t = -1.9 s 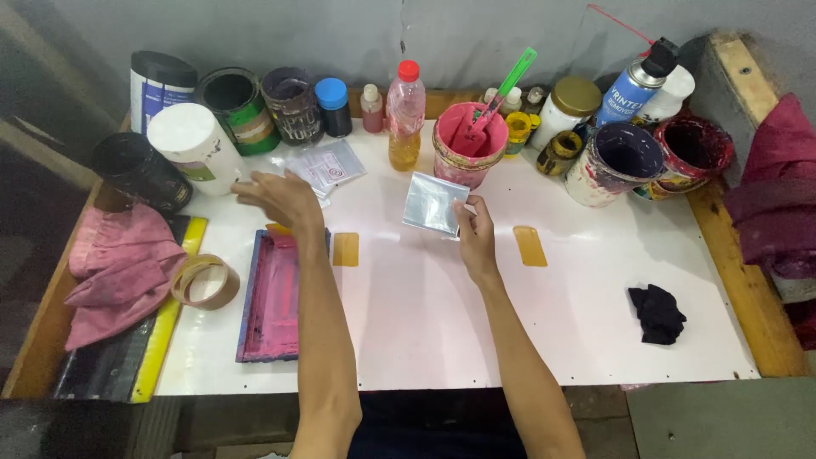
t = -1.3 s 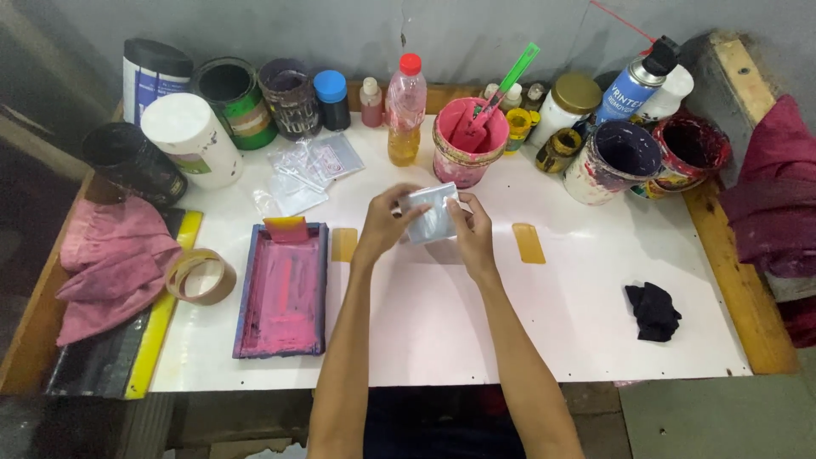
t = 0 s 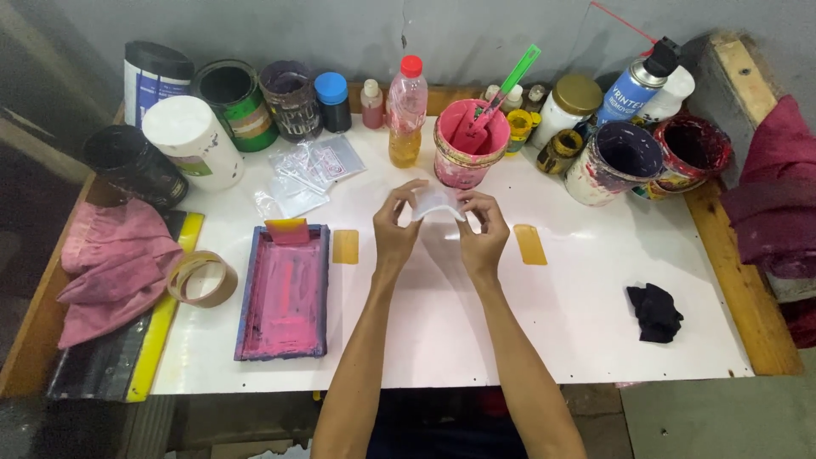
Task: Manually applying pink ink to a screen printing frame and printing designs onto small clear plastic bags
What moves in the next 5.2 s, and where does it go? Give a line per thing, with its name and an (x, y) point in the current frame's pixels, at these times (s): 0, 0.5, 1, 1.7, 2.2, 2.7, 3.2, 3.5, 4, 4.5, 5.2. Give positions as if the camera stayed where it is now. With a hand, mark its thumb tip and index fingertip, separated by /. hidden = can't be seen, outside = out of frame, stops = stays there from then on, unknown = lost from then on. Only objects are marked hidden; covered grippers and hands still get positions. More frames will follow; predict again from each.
folded stack of clear plastic bags: (437, 204) (436, 207) (433, 207) (435, 208) (430, 206) (401, 212) (395, 204) (431, 213) (430, 212) (386, 191) (379, 184)
left hand: (430, 206)/(416, 211) (426, 199)/(421, 198) (427, 201)/(422, 192) (426, 204)/(424, 191) (395, 189)/(387, 180) (381, 184)/(373, 179) (382, 191)/(375, 174) (388, 202)/(382, 188) (420, 213)/(404, 189) (366, 172)/(351, 150) (343, 160)/(335, 119)
right hand: (451, 204)/(462, 210) (442, 211)/(455, 216) (435, 216)/(447, 213) (440, 207)/(453, 197) (467, 197)/(477, 187) (428, 218)/(419, 217) (423, 229)/(409, 229) (472, 205)/(463, 207) (479, 198)/(473, 196) (409, 199)/(413, 200) (390, 189)/(411, 175)

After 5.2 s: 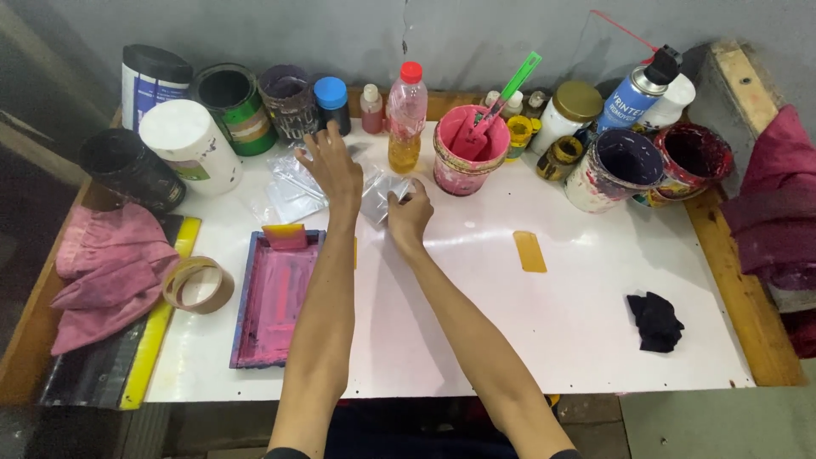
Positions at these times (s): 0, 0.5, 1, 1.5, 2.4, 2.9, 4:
folded stack of clear plastic bags: (376, 191) (373, 186) (369, 183) (359, 182) stops
single long clear plastic bag: hidden hidden (385, 195) (402, 197) (464, 249) (439, 256) (444, 258)
left hand: (340, 166)/(332, 125) (355, 175)/(357, 168) (361, 178)/(360, 173) (406, 207)/(404, 198) (451, 226)/(448, 229) (408, 233)/(385, 227) (378, 235)/(371, 221)
right hand: (388, 195)/(409, 181) (390, 205)/(407, 179) (392, 196)/(402, 178) (409, 207)/(416, 201) (468, 228)/(477, 239) (478, 247)/(473, 227) (510, 257)/(519, 222)

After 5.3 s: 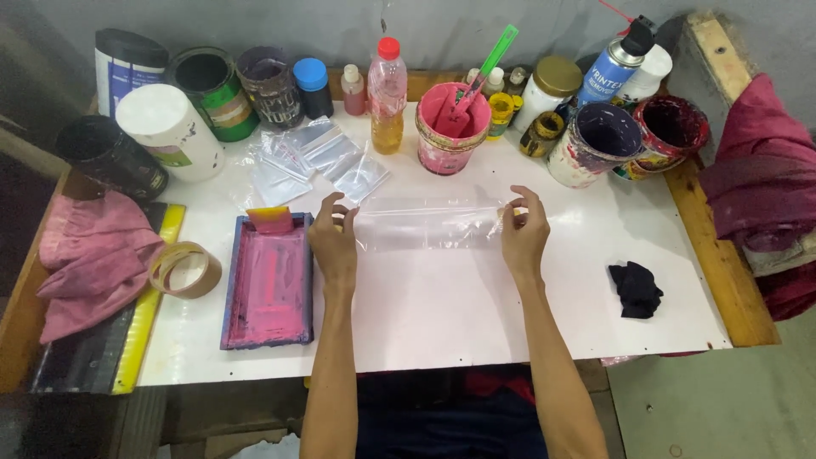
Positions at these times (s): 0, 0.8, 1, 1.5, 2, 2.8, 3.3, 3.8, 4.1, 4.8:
left hand: (356, 211)/(344, 196) (356, 216)/(342, 201) (357, 213)/(344, 201) (403, 224)/(406, 212) (395, 238)/(392, 208) (350, 212)/(358, 205) (353, 208)/(357, 209) (378, 210)/(384, 201) (399, 231)/(387, 208) (374, 231)/(372, 194)
right hand: (511, 211)/(514, 190) (500, 213)/(497, 198) (500, 214)/(498, 202) (453, 233)/(448, 209) (453, 236)/(463, 213) (491, 208)/(488, 205) (492, 208)/(491, 206) (478, 215)/(468, 200) (459, 231)/(468, 209) (463, 241)/(456, 211)

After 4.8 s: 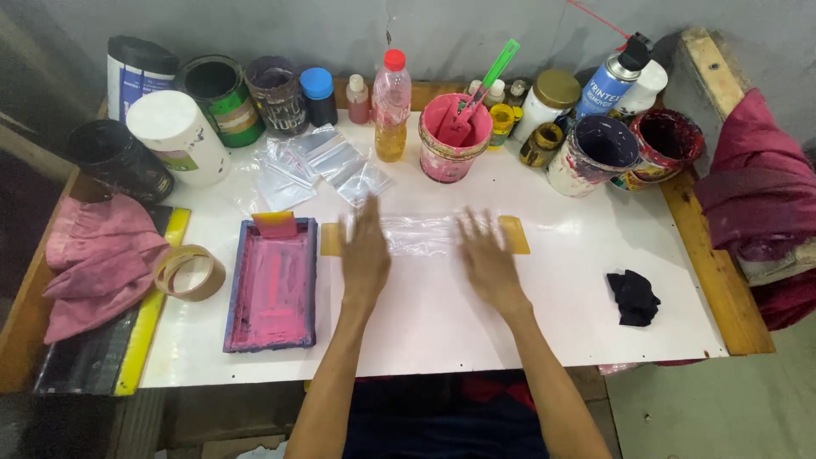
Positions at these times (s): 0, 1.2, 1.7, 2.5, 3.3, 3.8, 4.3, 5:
left hand: (376, 236)/(375, 200) (348, 233)/(352, 224) (357, 237)/(363, 224) (356, 191)/(358, 192) (357, 185)/(355, 179) (382, 185)/(380, 189) (382, 233)/(365, 212) (251, 276)/(242, 270)
right hand: (464, 248)/(457, 218) (495, 236)/(497, 217) (493, 235)/(492, 216) (497, 226)/(500, 207) (498, 229)/(501, 210) (468, 238)/(474, 212) (480, 242)/(490, 219) (388, 271)/(384, 266)

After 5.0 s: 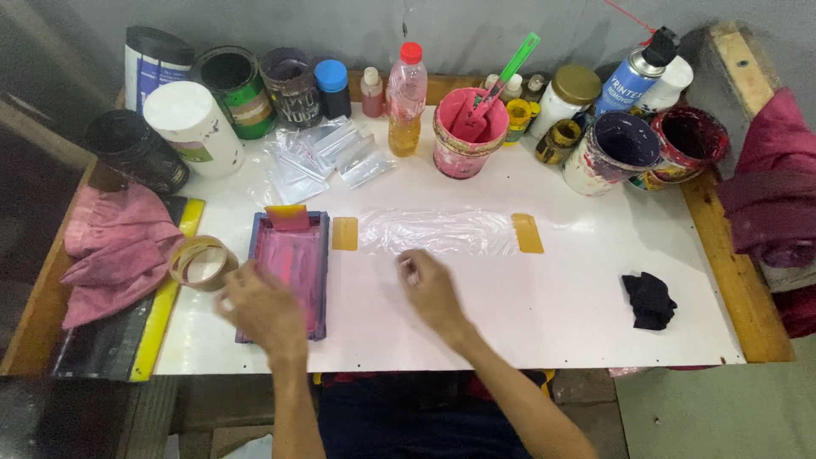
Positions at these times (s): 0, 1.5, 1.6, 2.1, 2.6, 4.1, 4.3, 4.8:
folded stack of clear plastic bags: (352, 153) (352, 153) (352, 153) (352, 153) (350, 150) (327, 137) (324, 147) (324, 158)
loose pile of clear plastic bags: (294, 167) (294, 167) (294, 167) (294, 167) (296, 167) (303, 146) (302, 156) (300, 160)
pink-inked screen printing frame with squeegee: (286, 274) (391, 235) (391, 236) (398, 236) (415, 233) (403, 232) stops
left hand: (264, 268)/(255, 261) (359, 234)/(354, 228) (359, 234)/(354, 229) (346, 220)/(348, 211) (356, 179)/(360, 175) (298, 157)/(295, 156) (291, 156)/(296, 156) (282, 196)/(296, 179)
right hand: (399, 266)/(395, 261) (418, 254)/(424, 258) (418, 255)/(424, 259) (427, 256)/(432, 259) (442, 255)/(447, 261) (434, 251)/(436, 259) stops

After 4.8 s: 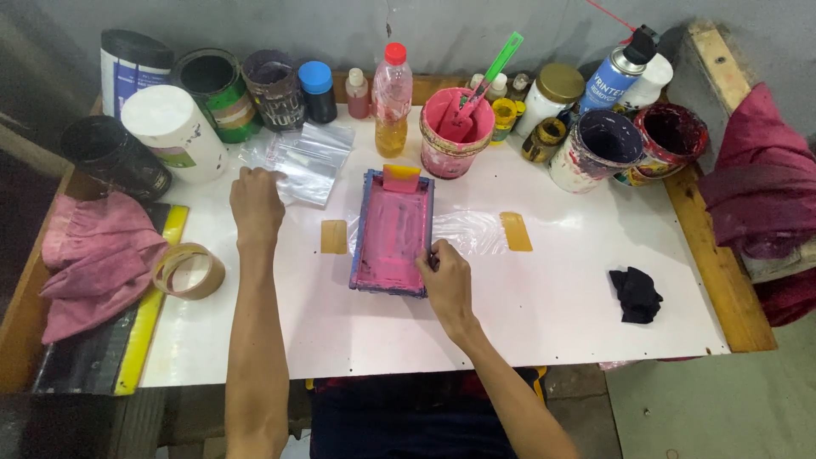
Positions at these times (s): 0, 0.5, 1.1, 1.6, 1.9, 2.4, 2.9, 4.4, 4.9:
pink-inked screen printing frame with squeegee: (393, 233) (414, 227) (402, 231) (391, 234) (387, 237) (377, 237) stops
left hand: (268, 201)/(282, 183) (336, 215)/(344, 201) (356, 236)/(349, 220) (347, 225)/(353, 213) (345, 233)/(348, 217) (339, 218)/(341, 212) (336, 218)/(345, 211) (333, 217)/(344, 212) (311, 210)/(318, 198)
right hand: (423, 252)/(427, 261) (442, 251)/(446, 258) (432, 251)/(436, 260) (419, 251)/(425, 259) (417, 252)/(423, 261) (406, 254)/(413, 260) (409, 253)/(416, 260) (409, 251)/(414, 259) (408, 243)/(416, 243)

